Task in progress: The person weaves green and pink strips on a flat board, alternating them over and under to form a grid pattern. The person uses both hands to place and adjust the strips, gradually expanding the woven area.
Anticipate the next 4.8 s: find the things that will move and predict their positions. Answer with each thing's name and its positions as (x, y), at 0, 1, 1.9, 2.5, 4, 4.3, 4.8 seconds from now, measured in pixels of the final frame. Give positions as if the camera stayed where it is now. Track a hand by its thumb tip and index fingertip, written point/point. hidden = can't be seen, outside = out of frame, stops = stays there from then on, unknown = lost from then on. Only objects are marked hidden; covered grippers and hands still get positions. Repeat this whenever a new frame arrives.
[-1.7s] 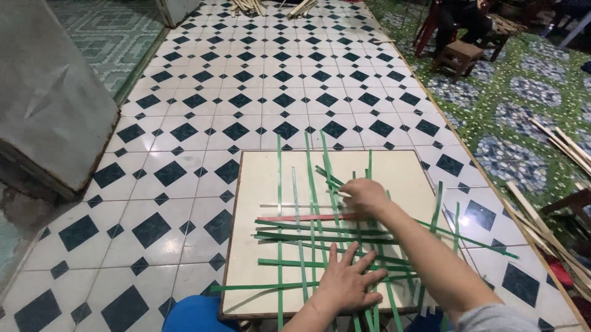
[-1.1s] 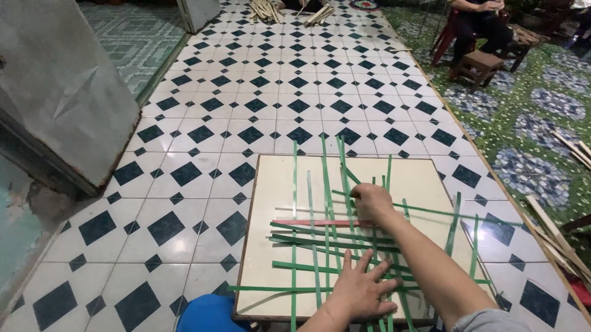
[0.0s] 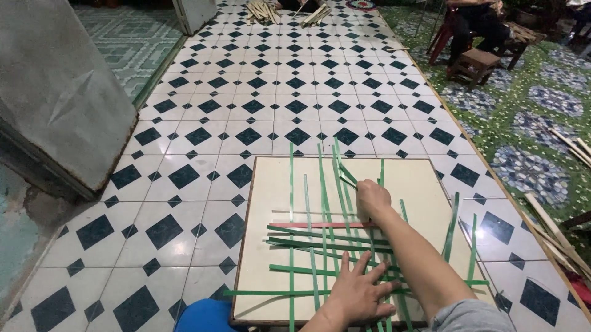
long green plastic strip: (409, 207) (401, 181) (411, 194) (422, 179) (401, 184) (419, 210) (416, 210)
right hand: (365, 194)/(360, 196) (357, 196)/(354, 200) (358, 202)/(345, 197) (346, 210)/(346, 205) (340, 209)/(332, 204) (339, 211)/(333, 206) (335, 211)/(321, 203)

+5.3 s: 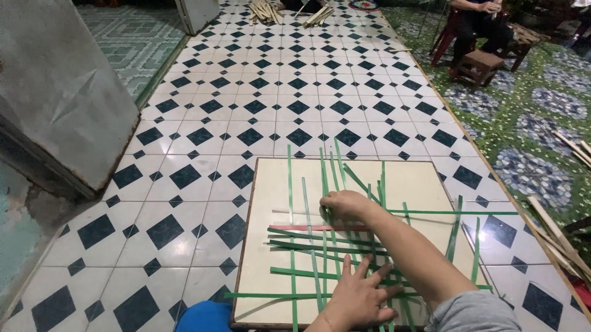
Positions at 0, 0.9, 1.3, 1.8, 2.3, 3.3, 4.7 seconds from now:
long green plastic strip: (418, 212) (413, 206) (401, 201) (361, 196) (367, 195) (371, 208) (371, 208)
left hand: (398, 312)/(402, 290) (393, 309)/(399, 291) (393, 314)/(393, 295) (399, 314)/(402, 289) (397, 295)/(391, 263) (362, 289)/(351, 252) (359, 285)/(354, 250)
right hand: (337, 212)/(322, 207) (325, 212)/(326, 205) (310, 206)/(312, 202) (352, 182)/(341, 186) (357, 198)/(349, 194) (330, 207)/(327, 204) (287, 198)/(289, 199)

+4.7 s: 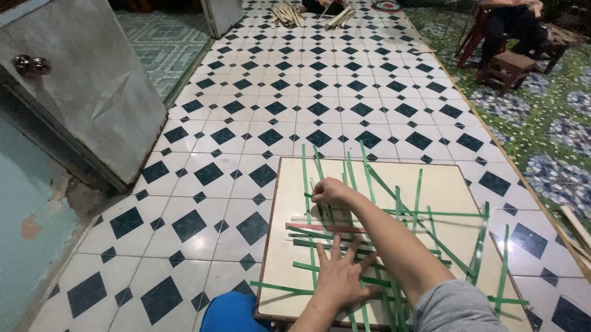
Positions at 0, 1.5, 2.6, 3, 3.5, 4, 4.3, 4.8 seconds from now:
long green plastic strip: (395, 212) (412, 206) (407, 198) (409, 201) (414, 211) stops
right hand: (311, 199)/(312, 200) (332, 196)/(330, 201) (328, 195)/(324, 196) (375, 209)/(376, 208) (323, 192)/(325, 199) (326, 206)/(326, 206) (319, 215)/(321, 211) (323, 202)/(321, 203)

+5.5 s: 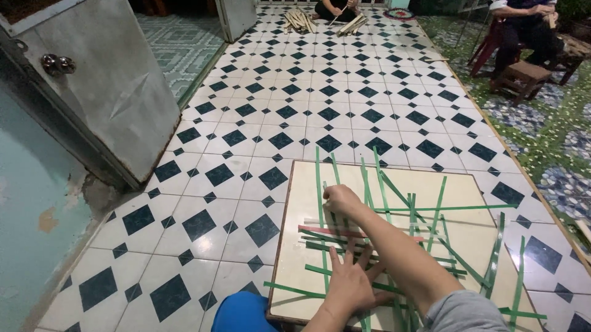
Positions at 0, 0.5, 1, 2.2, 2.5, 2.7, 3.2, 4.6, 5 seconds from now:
long green plastic strip: (420, 209) (419, 212) (409, 201) (405, 210) (392, 197) (395, 196) (403, 202) (420, 225) (420, 222)
left hand: (399, 295)/(391, 258) (395, 295)/(390, 260) (396, 295)/(390, 261) (394, 296)/(393, 264) (397, 299)/(390, 266) (399, 299)/(391, 266) (399, 299)/(391, 264) (373, 250)/(357, 235) (372, 244)/(359, 225)
right hand: (328, 205)/(326, 202) (328, 210)/(326, 205) (324, 210)/(322, 209) (316, 211)/(313, 210) (362, 187)/(359, 192) (408, 192)/(392, 192) (385, 207)/(383, 208) (359, 213)/(351, 211) (358, 212)/(350, 207)

